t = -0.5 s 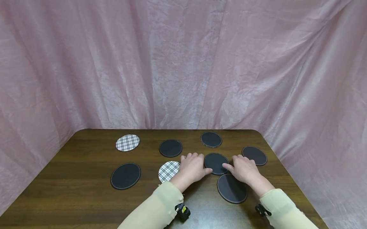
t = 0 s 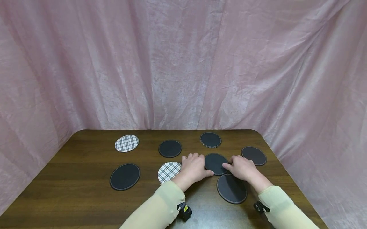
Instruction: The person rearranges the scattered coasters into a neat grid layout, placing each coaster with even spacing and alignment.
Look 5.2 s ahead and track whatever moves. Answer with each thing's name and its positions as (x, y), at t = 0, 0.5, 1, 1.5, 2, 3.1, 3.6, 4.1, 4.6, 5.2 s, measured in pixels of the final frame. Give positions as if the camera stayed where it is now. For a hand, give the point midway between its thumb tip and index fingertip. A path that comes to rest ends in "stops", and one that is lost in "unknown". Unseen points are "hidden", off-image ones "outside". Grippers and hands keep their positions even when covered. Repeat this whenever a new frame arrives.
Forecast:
black round coaster: (216, 164) (216, 164) (212, 162) (204, 160) (201, 160) stops
left hand: (206, 166) (206, 166) (202, 164) (196, 162) (193, 163) (192, 162) (192, 160) (199, 160) (209, 173) (218, 188)
right hand: (224, 164) (223, 164) (219, 162) (212, 160) (210, 160) (210, 159) (212, 159) (221, 165) (230, 173) (238, 181)

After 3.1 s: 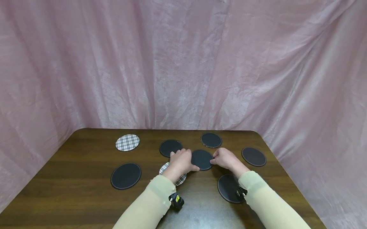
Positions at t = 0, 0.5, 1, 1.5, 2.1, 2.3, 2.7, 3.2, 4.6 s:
dark brown round coaster: (233, 189) (233, 189) (233, 189) (233, 189) (233, 189) (233, 189) (232, 188) (231, 188) (215, 181)
left hand: (193, 162) (193, 160) (200, 160) (210, 173) (219, 188) (218, 190) (217, 190) (217, 191) (204, 185)
right hand: (210, 159) (212, 159) (221, 165) (231, 173) (239, 181) (240, 184) (240, 186) (239, 186) (222, 174)

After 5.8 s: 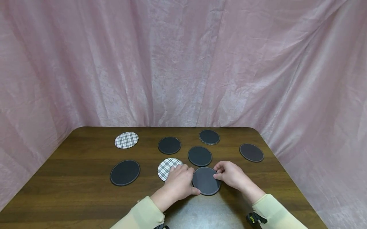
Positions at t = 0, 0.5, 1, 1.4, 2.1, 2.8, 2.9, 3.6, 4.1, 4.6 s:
left hand: (194, 185) (195, 184) (195, 184) (190, 177) (167, 166) (160, 166) (160, 167) (161, 172) stops
right hand: (212, 173) (211, 172) (212, 172) (212, 170) (195, 162) (183, 167) stops

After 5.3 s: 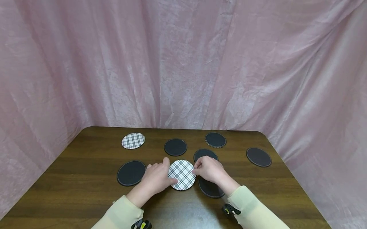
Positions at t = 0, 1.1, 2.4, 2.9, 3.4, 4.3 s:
white plaid round coaster: (182, 175) (185, 182) (184, 183) stops
left hand: (172, 174) (173, 177) (173, 181) (173, 182) (173, 181) (170, 166)
right hand: (192, 171) (195, 178) (195, 179) (195, 180) (195, 180) (196, 165)

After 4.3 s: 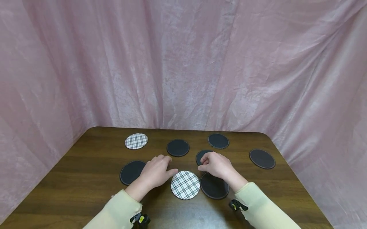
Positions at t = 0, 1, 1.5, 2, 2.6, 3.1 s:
left hand: (172, 166) (168, 147) stops
right hand: (198, 166) (187, 146) stops

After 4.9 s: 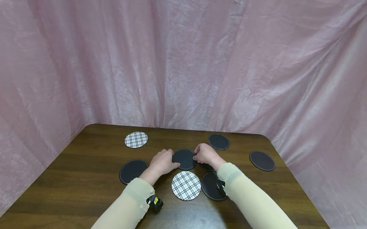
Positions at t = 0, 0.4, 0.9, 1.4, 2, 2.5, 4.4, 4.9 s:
left hand: (175, 160) (175, 160) (175, 157) (178, 155) (186, 155) (203, 157) (241, 159) (243, 160)
right hand: (193, 156) (193, 156) (195, 154) (211, 153) (232, 156) (248, 152) unknown

